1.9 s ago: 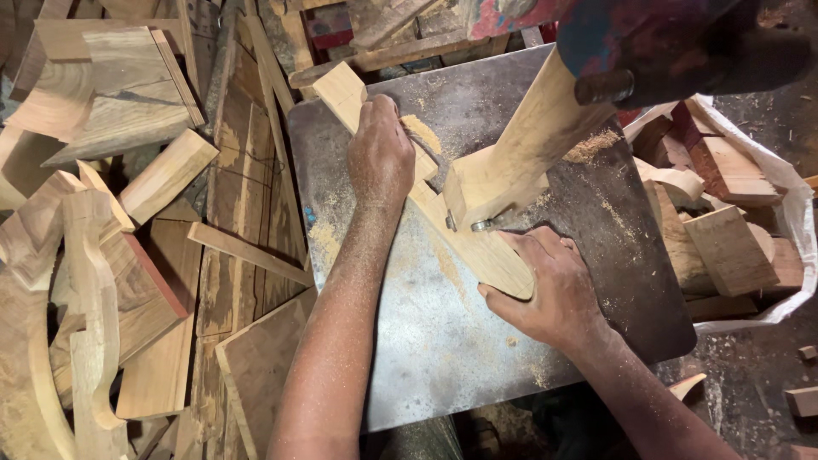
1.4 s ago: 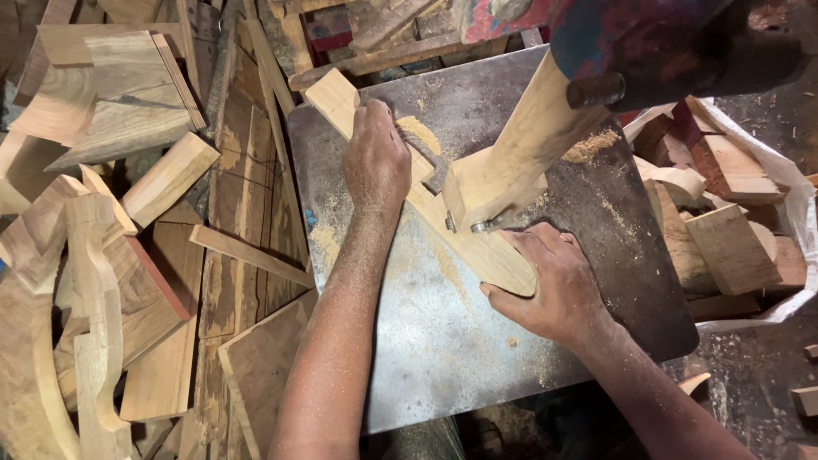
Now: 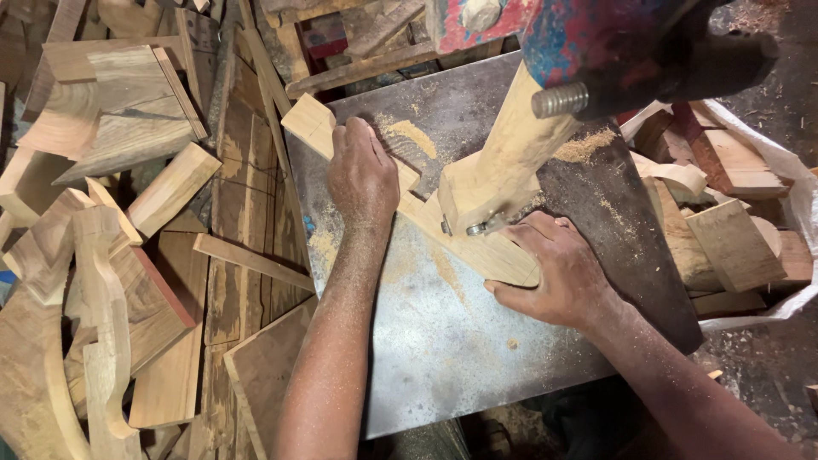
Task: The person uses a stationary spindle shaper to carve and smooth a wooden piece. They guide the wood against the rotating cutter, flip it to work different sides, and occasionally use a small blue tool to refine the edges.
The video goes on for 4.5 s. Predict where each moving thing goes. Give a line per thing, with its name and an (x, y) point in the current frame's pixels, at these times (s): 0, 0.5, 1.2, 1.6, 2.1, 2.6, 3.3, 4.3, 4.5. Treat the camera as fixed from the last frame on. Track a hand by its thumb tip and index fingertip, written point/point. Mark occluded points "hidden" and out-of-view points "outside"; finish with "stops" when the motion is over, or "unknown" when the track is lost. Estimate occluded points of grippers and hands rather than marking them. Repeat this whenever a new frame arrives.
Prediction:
long shaped pale wooden piece: (413, 206) (410, 209) (416, 214) (418, 214) (419, 210) (420, 204) (421, 199) (422, 191) (423, 190)
left hand: (368, 130)/(368, 136) (377, 126)/(369, 134) (400, 135)/(384, 150) (398, 137)/(382, 147) (401, 132)/(386, 139) (410, 128)/(393, 132) (418, 123)/(398, 125) (434, 114)/(412, 106) (437, 112)/(416, 104)
right hand: (497, 286)/(501, 229) (497, 287)/(503, 231) (496, 286)/(499, 226) (494, 285)/(501, 225) (490, 284)/(494, 221) (485, 281)/(499, 226) (480, 279)/(500, 226) (472, 276)/(498, 226) (470, 275)/(497, 228)

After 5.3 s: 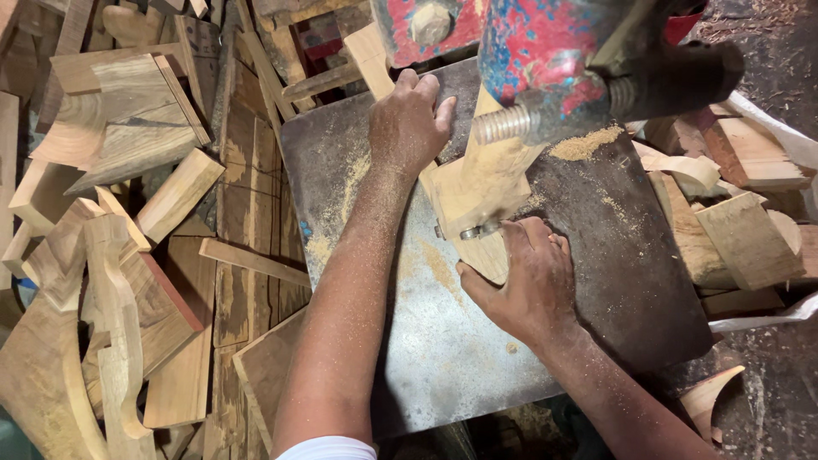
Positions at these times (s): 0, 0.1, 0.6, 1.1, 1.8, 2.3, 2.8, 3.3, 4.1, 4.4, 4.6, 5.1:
long shaped pale wooden piece: (429, 178) (430, 178) (434, 170) (439, 163) (451, 179) (455, 185) (457, 186) (458, 187) (461, 190) stops
left hand: (452, 101)/(432, 96) (453, 100)/(433, 97) (459, 96)/(440, 96) (470, 120)/(454, 111) (471, 124)/(456, 120) (491, 135)/(470, 107) (488, 134)/(469, 109) (489, 126)/(472, 104) (481, 119)/(467, 102) (481, 113)/(469, 96) (483, 109)/(470, 81) (488, 110)/(480, 95)
right hand: (468, 274)/(505, 228) (467, 272)/(505, 225) (464, 271)/(504, 227) (463, 267)/(506, 226) (454, 338)/(452, 327) (459, 339)/(473, 335) (460, 338)/(476, 334) (453, 341)/(470, 332) (449, 342)/(465, 333) stops

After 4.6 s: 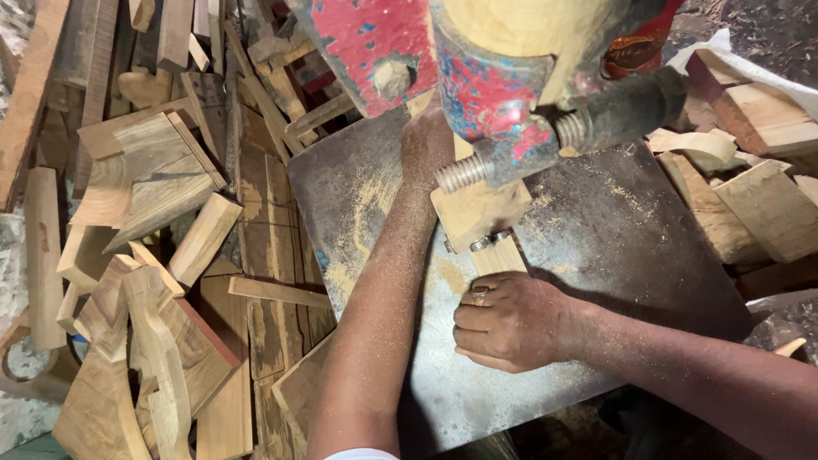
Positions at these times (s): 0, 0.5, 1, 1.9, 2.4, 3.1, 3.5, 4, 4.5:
left hand: (471, 113)/(455, 88) (476, 114)/(466, 100) (477, 118)/(469, 107) (469, 135)/(462, 124) (470, 123)/(464, 114) (464, 119)/(458, 110) (461, 117)/(456, 110) (455, 113)/(449, 106) (453, 108)/(447, 102)
right hand: (461, 348)/(476, 338) (457, 348)/(472, 337) (456, 345)/(475, 335) (475, 345)/(486, 338) (477, 342)/(494, 337) (473, 344)/(488, 335) (467, 341)/(483, 334) (461, 341)/(481, 334) (459, 339)/(480, 331)

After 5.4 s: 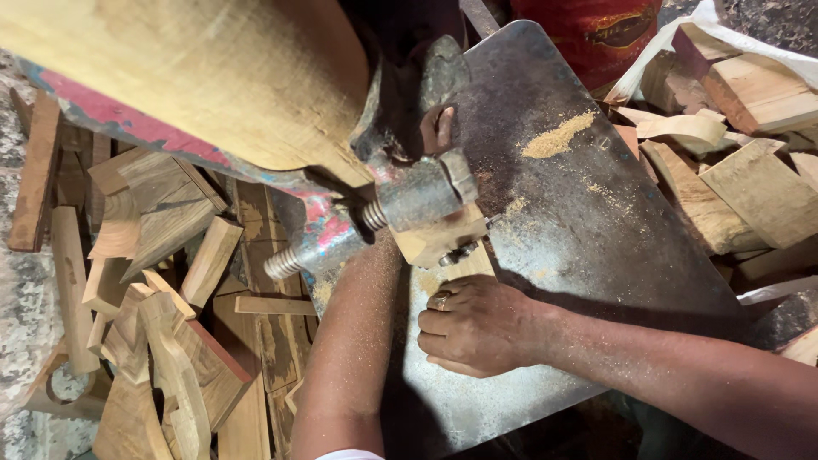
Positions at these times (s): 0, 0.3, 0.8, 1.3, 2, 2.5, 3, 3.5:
long shaped pale wooden piece: (447, 195) (451, 193) (455, 179) (465, 172) (471, 171) (473, 168) (477, 169) (473, 155)
left hand: (446, 112)/(441, 105) (454, 109)/(444, 99) (476, 104)/(459, 109) (495, 104)/(475, 106) (507, 114)/(494, 104) (512, 117)/(499, 105) (517, 116)/(502, 104) (506, 99)/(504, 77)
right hand: (430, 357)/(445, 343) (429, 363)/(440, 344) (415, 363)/(423, 338) (408, 364)/(411, 332) (400, 350)/(397, 320) (397, 346)/(399, 317) (405, 333)/(407, 325) (515, 135)/(506, 121)

